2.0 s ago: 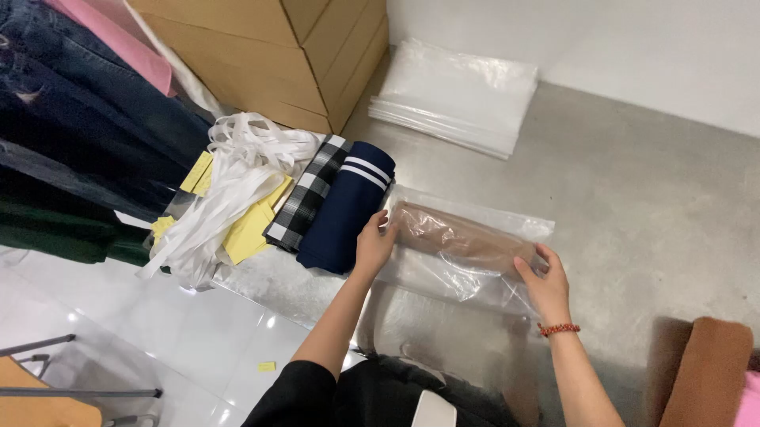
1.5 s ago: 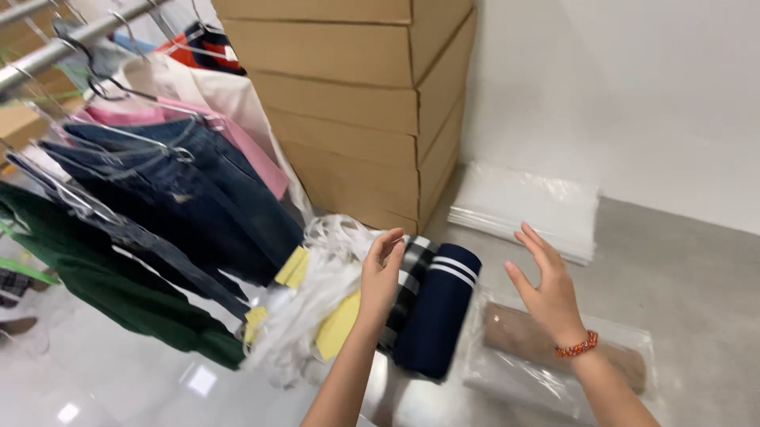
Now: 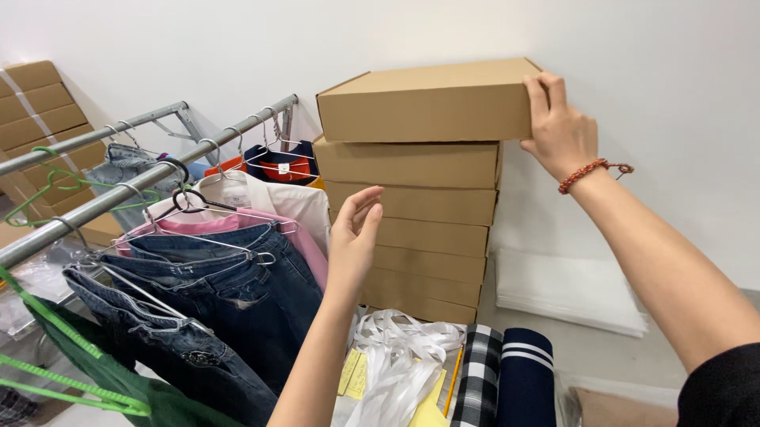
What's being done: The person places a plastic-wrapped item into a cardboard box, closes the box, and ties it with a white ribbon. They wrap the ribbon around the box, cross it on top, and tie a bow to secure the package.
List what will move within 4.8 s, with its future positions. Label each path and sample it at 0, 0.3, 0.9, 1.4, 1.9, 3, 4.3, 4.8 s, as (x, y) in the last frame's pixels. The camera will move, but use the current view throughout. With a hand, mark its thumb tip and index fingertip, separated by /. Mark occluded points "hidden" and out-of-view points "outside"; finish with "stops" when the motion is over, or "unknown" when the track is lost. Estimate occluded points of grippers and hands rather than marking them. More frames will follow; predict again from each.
brown fabric roll in clear plastic bag: (623, 407) (623, 407) (623, 407) (623, 407) (623, 407) (623, 407) outside outside
brown cardboard mailer box: (427, 101) (529, 89) outside outside outside outside outside outside
left hand: (378, 208)/(380, 192) (467, 209)/(467, 191) (704, 325)/(704, 316) outside/(742, 388) (745, 401)/(736, 423) outside outside/(547, 411) outside
right hand: (528, 140)/(531, 82) (657, 155)/(693, 91) outside outside outside outside (742, 407)/(733, 389) outside/(754, 408)

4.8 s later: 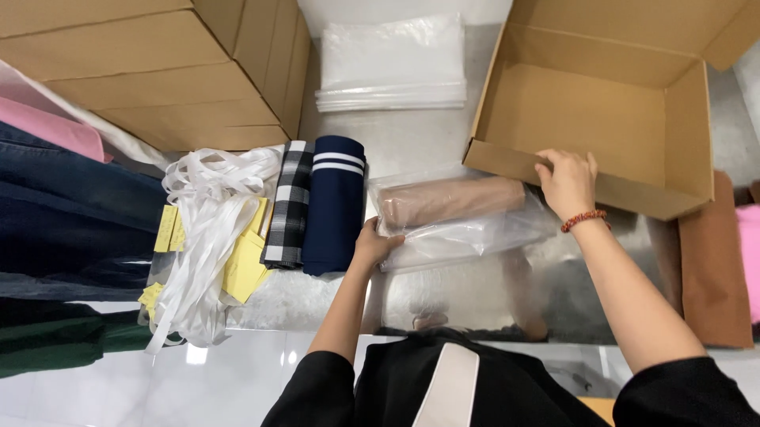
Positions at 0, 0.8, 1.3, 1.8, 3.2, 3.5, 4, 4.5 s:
brown fabric roll in clear plastic bag: (454, 211) (452, 264) (458, 262) (553, 178) (525, 167) stops
brown cardboard mailer box: (590, 121) (576, 146) (576, 146) (576, 146) (581, 134) (574, 134) (582, 131) (566, 151)
left hand: (405, 238)/(377, 219) (375, 265)/(371, 267) (383, 262)/(381, 264) (489, 150)/(486, 136) (494, 170)/(500, 133) (482, 153)/(494, 128) (457, 166)/(471, 142) (442, 172)/(453, 149)
right hand: (537, 164)/(536, 155) (524, 231)/(545, 234) (515, 266)/(529, 265) (676, 177)/(683, 166) (674, 123)/(673, 124) outside (747, 29)/(749, 18) (735, 102)/(745, 88)

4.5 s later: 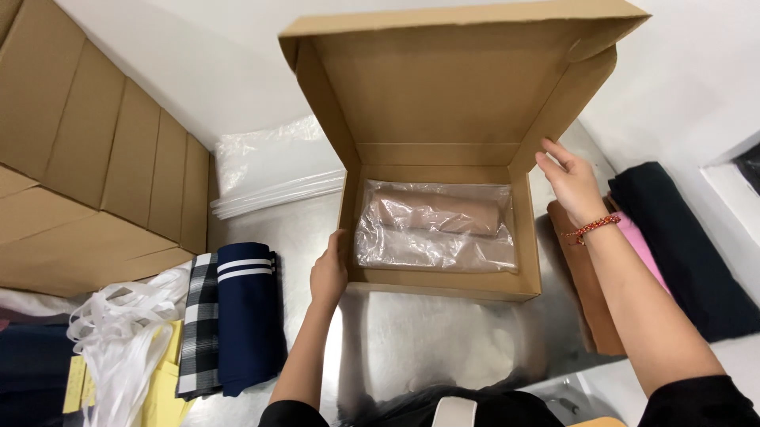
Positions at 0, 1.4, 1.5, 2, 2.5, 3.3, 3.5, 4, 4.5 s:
brown cardboard mailer box: (437, 213) (451, 221) (452, 220) (447, 213) (445, 215) (470, 213) (466, 205) (472, 203) (469, 213)
left hand: (338, 257)/(343, 233) (321, 310)/(317, 289) (320, 311)/(319, 290) (340, 310)/(339, 272) (333, 313)/(342, 277) (279, 260)/(269, 225) (276, 246)/(262, 209) (271, 240)/(264, 207) (242, 249)/(262, 183)
right hand: (537, 154)/(545, 139) (517, 339)/(567, 305) (522, 340)/(554, 306) (519, 326)/(524, 305) (512, 332)/(529, 279) (586, 286)/(600, 265) (566, 262)/(601, 229) (563, 253)/(600, 211) (597, 275)/(613, 205)

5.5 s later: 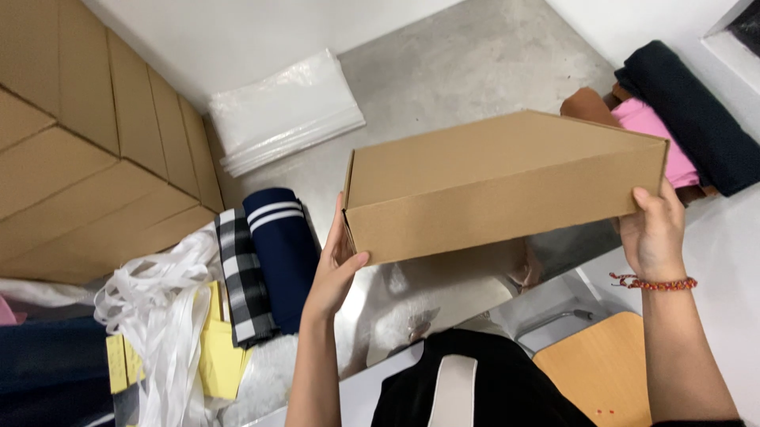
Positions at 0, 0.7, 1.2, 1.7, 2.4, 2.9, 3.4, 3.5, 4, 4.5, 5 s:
brown cardboard mailer box: (499, 184) (447, 174) (435, 170) stops
white ribbon: hidden hidden hidden hidden hidden (198, 370) outside outside outside (217, 425) (247, 409)
left hand: (368, 253)/(341, 197) (377, 258)/(341, 236) (316, 315)/(308, 312) outside outside (114, 408)/(156, 382) outside outside outside outside/(234, 414) outside
right hand: (635, 191)/(636, 163) (525, 211)/(546, 181) (332, 302)/(316, 275) (214, 377)/(206, 357) (174, 314)/(193, 296) (209, 341)/(205, 362) (195, 382)/(206, 410) (179, 410)/(184, 421) outside outside (225, 356)/(221, 373)

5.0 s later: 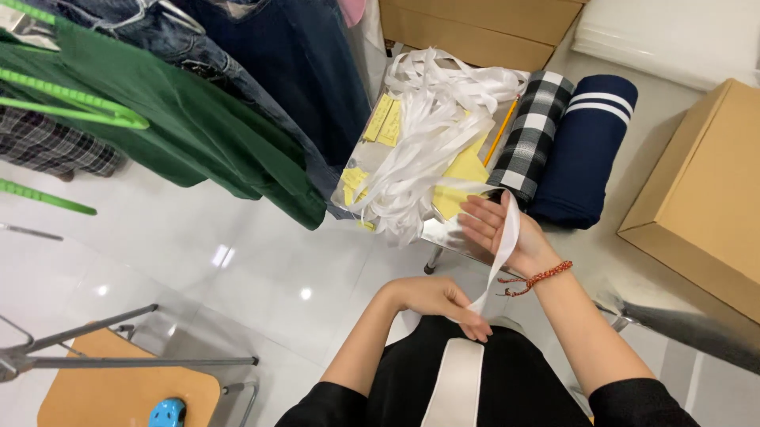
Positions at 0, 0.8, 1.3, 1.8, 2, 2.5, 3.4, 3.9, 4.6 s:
white ribbon: (507, 243) (553, 280) (599, 386) (662, 386) (642, 381) (513, 338) (483, 350) (545, 373) (567, 401)
left hand: (483, 324)/(489, 335) (596, 342)/(609, 373) (574, 323)/(593, 301) outside (603, 364)/(658, 380) (542, 400)/(580, 390) (488, 337)/(505, 344) outside (600, 370)/(601, 382)
right hand: (503, 190)/(469, 198) (564, 251)/(519, 269) outside (698, 378)/(635, 340) (670, 360)/(621, 336) (498, 286)/(485, 255) (500, 352)/(489, 353) (488, 302)/(472, 310) (576, 319)/(544, 312)

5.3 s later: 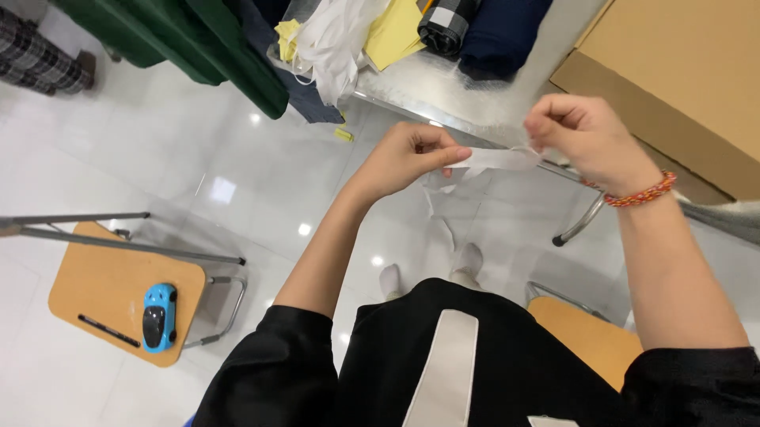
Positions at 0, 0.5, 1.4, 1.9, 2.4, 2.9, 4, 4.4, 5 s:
brown cardboard mailer box: (677, 77) (677, 77) (677, 77) (677, 77) (677, 77) (677, 77) (688, 79) (692, 101) outside
white ribbon: (493, 159) (488, 233) (528, 220) (703, 190) (758, 76) (739, 44) (706, 63) (721, 57) (582, 46)
left hand: (469, 153)/(454, 170) (484, 228)/(471, 239) (449, 201)/(431, 205) (569, 139)/(555, 146) (633, 19)/(605, 17) outside outside/(581, 22) outside/(595, 10) outside
right hand: (523, 120)/(534, 142) (506, 183)/(478, 201) (613, 241)/(612, 265) outside outside outside outside outside outside

